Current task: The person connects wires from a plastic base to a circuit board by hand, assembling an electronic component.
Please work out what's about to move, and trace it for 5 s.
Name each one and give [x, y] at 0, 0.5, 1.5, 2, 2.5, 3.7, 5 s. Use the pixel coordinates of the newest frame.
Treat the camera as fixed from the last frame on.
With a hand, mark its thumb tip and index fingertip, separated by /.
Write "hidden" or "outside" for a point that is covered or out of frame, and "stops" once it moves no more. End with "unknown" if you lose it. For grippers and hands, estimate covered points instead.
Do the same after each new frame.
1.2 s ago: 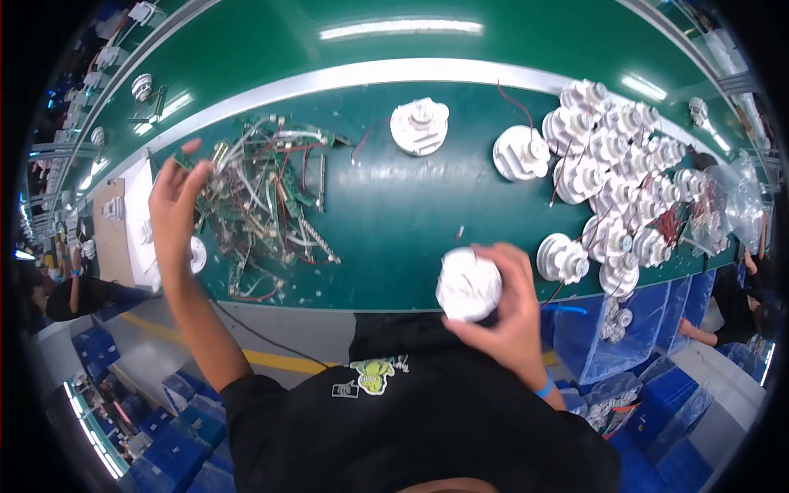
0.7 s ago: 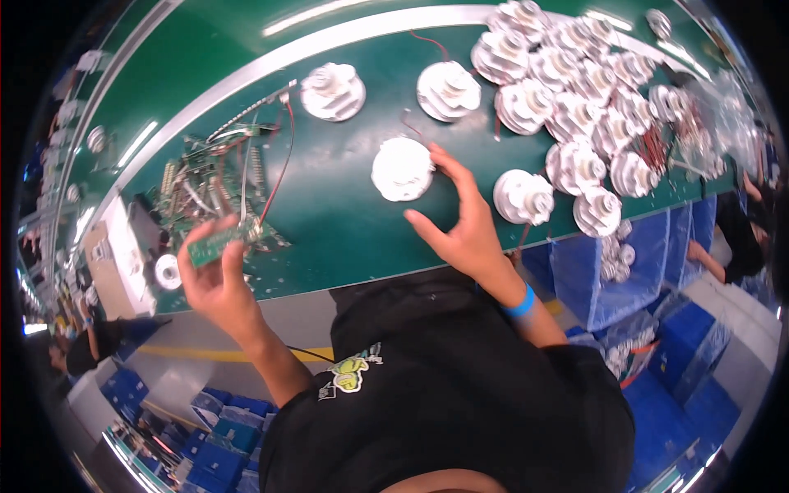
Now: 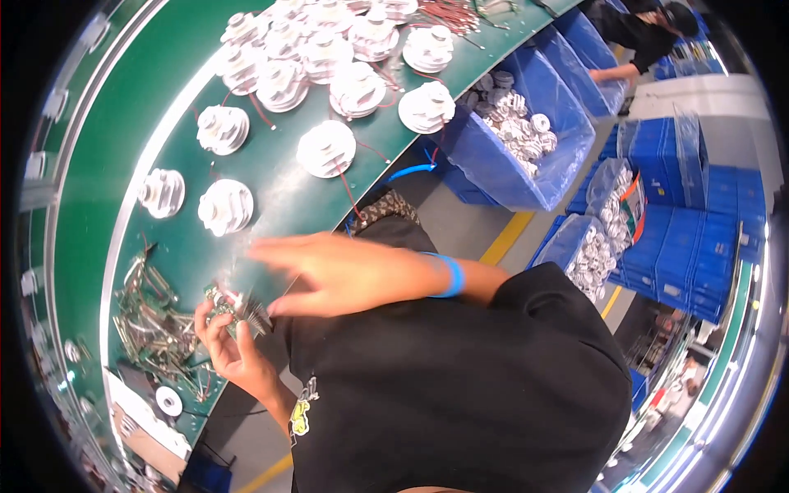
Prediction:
green circuit board with wired strip: [231, 308] [235, 272] [212, 276] [200, 278] [198, 247] [223, 262] [208, 237]
left hand: [239, 321]/[227, 315] [218, 293]/[204, 268] [201, 283]/[186, 259] [189, 279]/[179, 261] [238, 256]/[201, 217] [211, 245]/[195, 213] [220, 222]/[204, 191]
right hand: [278, 309]/[257, 260] [409, 103]/[435, 71] [470, 68]/[480, 68] [392, 106]/[364, 98] [252, 217]/[253, 214] [250, 231]/[243, 219] [263, 219]/[249, 208]

